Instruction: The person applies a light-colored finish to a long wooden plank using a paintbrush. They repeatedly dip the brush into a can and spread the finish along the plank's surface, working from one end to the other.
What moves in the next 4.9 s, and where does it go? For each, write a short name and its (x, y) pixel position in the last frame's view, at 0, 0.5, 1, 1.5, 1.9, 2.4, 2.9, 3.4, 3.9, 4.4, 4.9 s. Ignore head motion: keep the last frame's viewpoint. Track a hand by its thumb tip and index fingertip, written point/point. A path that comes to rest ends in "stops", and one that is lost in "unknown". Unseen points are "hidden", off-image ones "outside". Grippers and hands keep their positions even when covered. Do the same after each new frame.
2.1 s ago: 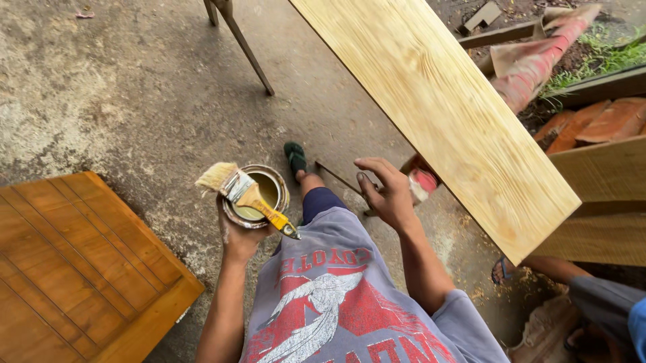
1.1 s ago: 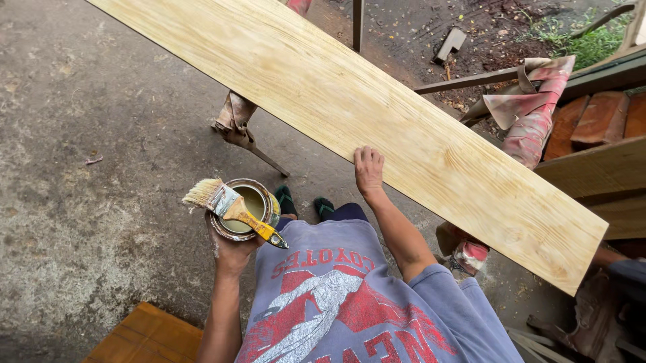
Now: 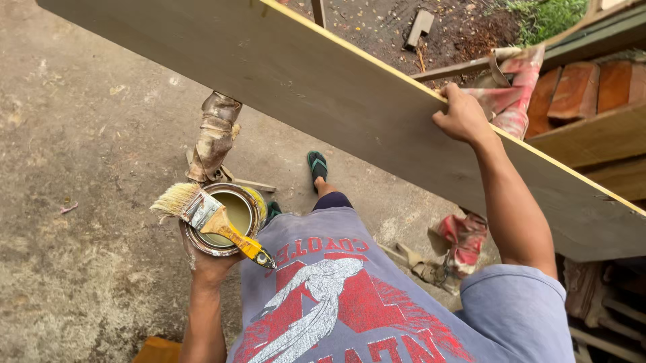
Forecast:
long pale wooden plank: (328, 96) (324, 93) (355, 95) (388, 92) (376, 143) (376, 143) (329, 111) (337, 120) (308, 122) stops
open can of finish with yellow label: (226, 217) (256, 229) (245, 214) (237, 224) (238, 216) (277, 198) (280, 204) (284, 214) (284, 198) (292, 187) (300, 186)
paintbrush with yellow handle: (214, 221) (243, 236) (227, 220) (218, 229) (222, 221) (288, 207) (271, 203) (267, 217) (273, 198) (340, 192) (466, 183)
left hand: (255, 250)/(215, 210) (290, 250)/(242, 220) (279, 240)/(243, 207) (268, 252)/(234, 221) (269, 248)/(237, 211) (299, 228)/(257, 184) (308, 235)/(253, 193) (307, 245)/(264, 208) (308, 230)/(263, 186) (308, 216)/(276, 155) (314, 220)/(286, 159)
right hand: (439, 112)/(445, 95) (419, 99)/(423, 90) (355, 151)/(345, 149) (395, 144)/(388, 138) (361, 192)/(366, 186) (305, 248)/(302, 237) (433, 160)/(426, 164) (429, 179)/(427, 170) (386, 230)/(401, 206) (347, 240)/(365, 217) (463, 185)/(467, 186)

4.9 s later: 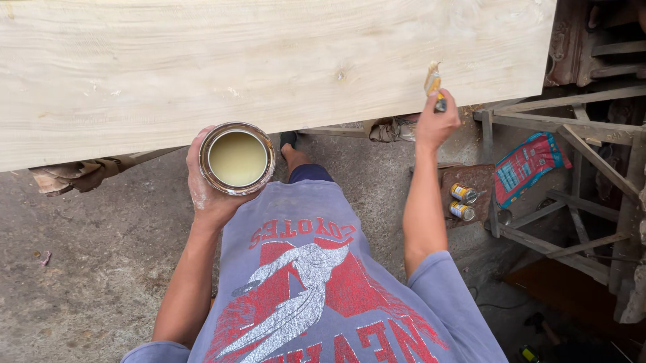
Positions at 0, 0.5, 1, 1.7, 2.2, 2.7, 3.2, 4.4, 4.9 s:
open can of finish with yellow label: (236, 158) (228, 171) (218, 158) (225, 156) (229, 154) (231, 163) (226, 155) (254, 158) (256, 157)
paintbrush with yellow handle: (435, 87) (378, 77) (514, 71) (541, 6) (531, 11) (384, 27) (316, 74) (485, 57) hidden
left hand: (268, 187)/(205, 137) (268, 189)/(194, 151) (257, 179)/(186, 153) (264, 178)/(206, 146) (270, 179)/(220, 146) (270, 177)/(221, 147) (263, 174)/(209, 146) (289, 185)/(247, 148) (288, 187)/(244, 148)
right hand: (431, 91)/(437, 90) (385, 75)/(385, 74) (523, 72)/(523, 72) (553, 2)/outside (530, 21)/(534, 21) (394, 27)/(394, 25) (332, 73)/(332, 66) (489, 64)/(489, 63) unknown

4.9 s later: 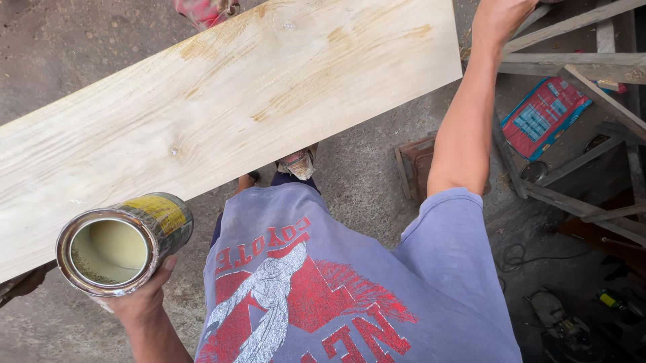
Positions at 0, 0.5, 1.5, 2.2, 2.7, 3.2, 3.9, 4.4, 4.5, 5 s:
open can of finish with yellow label: (123, 244) (130, 240) (147, 240) (129, 241) (107, 257) (120, 247) (124, 262) (115, 257) (111, 251) (115, 243)
paintbrush with yellow handle: hidden hidden (339, 134) (355, 24) (259, 50) (208, 94) (342, 12) (295, 38) outside (254, 84)
left hand: (173, 259)/(107, 239) (175, 259)/(105, 235) (197, 252)/(136, 227) (178, 250)/(114, 240) (156, 257)/(86, 252) (170, 249)/(110, 248) (173, 258)/(106, 256) (166, 257)/(92, 257) (166, 252)/(94, 251) (178, 247)/(121, 232)

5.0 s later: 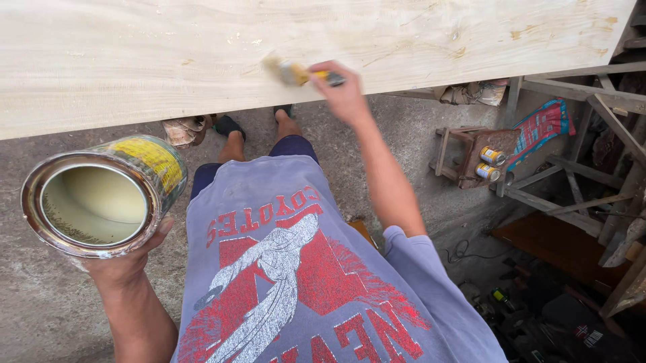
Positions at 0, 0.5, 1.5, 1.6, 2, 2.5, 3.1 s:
open can of finish with yellow label: (103, 197) (110, 195) (90, 224) (90, 226) (86, 226) (90, 221) (120, 226)
paintbrush with yellow handle: (302, 75) (268, 125) (398, 10) (497, 28) (212, 22) (426, 55) (457, 32)
left hand: (173, 221)/(114, 186) (172, 217)/(109, 185) (151, 239)/(75, 220) (146, 237)/(71, 219) (143, 239)/(71, 219) (154, 234)/(44, 220) (174, 243)/(103, 214)
right hand: (324, 83)/(323, 77) (295, 129)/(296, 120) (398, 24)/(398, 22) (480, 20)/(481, 23) (235, 36)/(233, 30) (413, 48)/(417, 46) (444, 28)/(446, 28)

